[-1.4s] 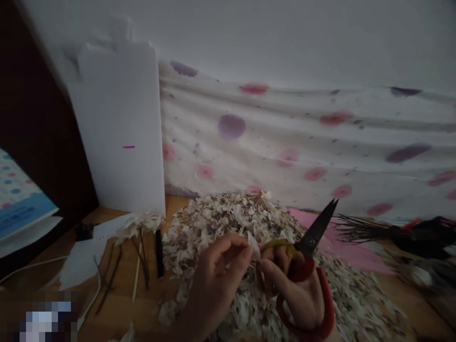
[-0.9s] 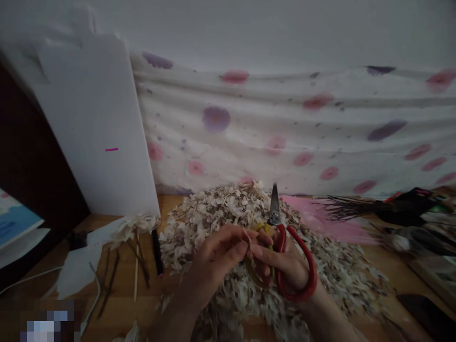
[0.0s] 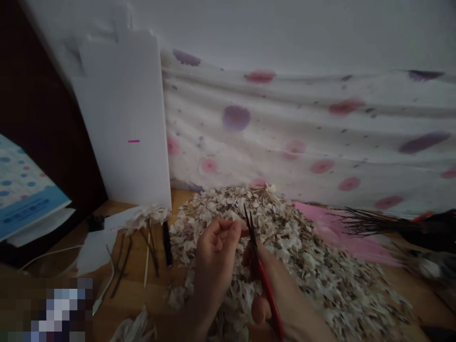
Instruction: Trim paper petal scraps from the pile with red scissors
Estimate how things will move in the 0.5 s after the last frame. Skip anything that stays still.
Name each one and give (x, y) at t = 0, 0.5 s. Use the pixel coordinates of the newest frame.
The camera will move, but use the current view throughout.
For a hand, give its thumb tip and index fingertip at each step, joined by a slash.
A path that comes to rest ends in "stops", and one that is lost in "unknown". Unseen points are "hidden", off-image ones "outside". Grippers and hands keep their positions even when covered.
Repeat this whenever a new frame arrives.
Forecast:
right hand: (239, 307)/(237, 245) (228, 304)/(239, 252)

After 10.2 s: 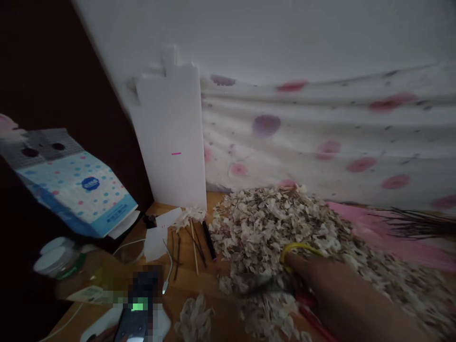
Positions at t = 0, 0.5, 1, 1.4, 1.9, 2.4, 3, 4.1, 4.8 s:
red-handled scissors: (286, 282) (313, 253) (333, 252) (341, 250) (339, 248) (337, 246) (341, 247) (344, 251) (313, 254)
white paper petal: hidden hidden hidden (309, 258) (299, 242) (298, 241) (303, 251) (315, 260) (280, 229)
right hand: (303, 297)/(300, 294) (292, 270)/(309, 265) (308, 265)/(321, 262) (313, 258)/(327, 260) (306, 247)/(322, 254) (303, 244)/(322, 253) (307, 252)/(324, 255) (315, 253)/(327, 259) (321, 277)/(288, 251)

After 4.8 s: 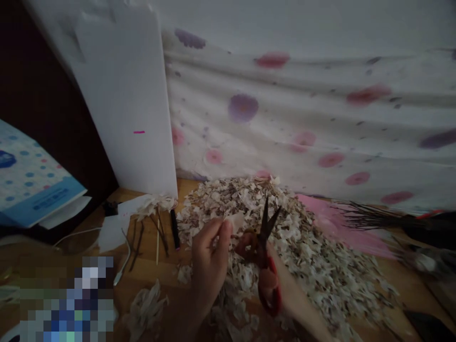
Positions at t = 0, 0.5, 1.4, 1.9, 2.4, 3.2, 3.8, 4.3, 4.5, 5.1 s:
red-handled scissors: (263, 249) (242, 262) (237, 260) (243, 259) (243, 260) (246, 261) (249, 258) (248, 263) (248, 260) (267, 248)
white paper petal: (234, 222) (231, 223) (230, 222) (230, 224) (227, 225) (229, 225) (227, 226) (227, 223) (229, 223) (228, 236)
left hand: (229, 222)/(231, 241) (222, 228)/(230, 238) (222, 226)/(227, 245) (224, 227)/(226, 248) (223, 222)/(219, 246) (223, 222)/(230, 241) (219, 224)/(224, 247) (226, 232)/(224, 259) (228, 235)/(227, 258) (228, 229)/(231, 250)
right hand: (263, 274)/(241, 245) (236, 286)/(223, 245) (235, 283)/(218, 249) (240, 286)/(222, 252) (237, 287)/(239, 271) (239, 290)/(251, 274) (230, 277)/(255, 274) (230, 297)/(229, 248) (231, 287)/(229, 250) (247, 257)/(265, 271)

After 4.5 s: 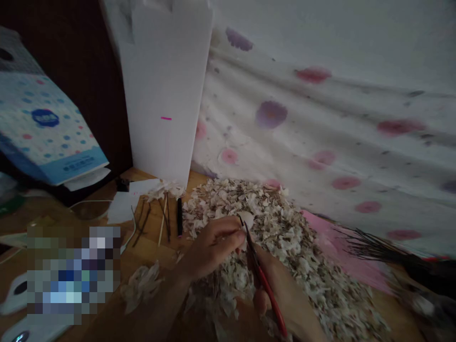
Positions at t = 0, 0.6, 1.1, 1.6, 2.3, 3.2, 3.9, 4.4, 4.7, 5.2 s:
red-handled scissors: (255, 260) (277, 252) (258, 260) (258, 256) (286, 247) hidden (261, 264) (260, 261) (272, 261) (257, 259)
white paper petal: (245, 220) (243, 232) (248, 237) (248, 237) (269, 246) (248, 226) (253, 228) (251, 230) (246, 225) (247, 223)
left hand: (244, 231)/(239, 253) (245, 226)/(244, 247) (248, 229)/(244, 250) (249, 230)/(248, 251) (258, 234)/(272, 250) (243, 231)/(247, 238) (250, 232)/(250, 240) (249, 230)/(250, 240) (245, 225)/(247, 234) (247, 227)/(245, 234)
right hand: (238, 281)/(235, 248) (258, 256)/(270, 274) (259, 289)/(237, 254) (258, 281)/(250, 273) (266, 247)/(278, 285) unknown

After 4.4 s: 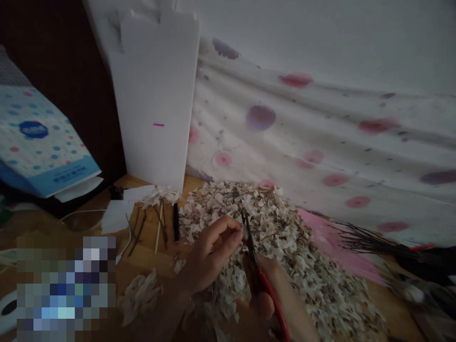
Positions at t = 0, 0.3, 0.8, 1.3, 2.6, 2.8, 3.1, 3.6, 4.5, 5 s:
red-handled scissors: (254, 261) (265, 260) (252, 259) (252, 255) (248, 259) (248, 256) (248, 255) (253, 256) (284, 249) (283, 243)
white paper petal: (244, 231) (240, 227) (241, 225) (239, 226) (237, 224) (238, 224) (236, 222) (245, 229) (254, 236) (267, 254)
left hand: (242, 231)/(245, 241) (238, 226)/(241, 235) (240, 228)/(240, 236) (238, 225)/(238, 233) (237, 222)/(236, 233) (236, 222)/(236, 232) (234, 220)/(234, 231) (242, 225)/(244, 232) (252, 236)/(254, 242) (265, 251)/(271, 251)
right hand: (263, 298)/(250, 284) (278, 299)/(253, 280) (250, 295)/(232, 256) (263, 295)/(250, 278) (229, 275)/(235, 263) (233, 269)/(242, 270) (232, 266)/(244, 272) (251, 295)/(236, 248) (258, 246)/(254, 250) (269, 253)/(269, 267)

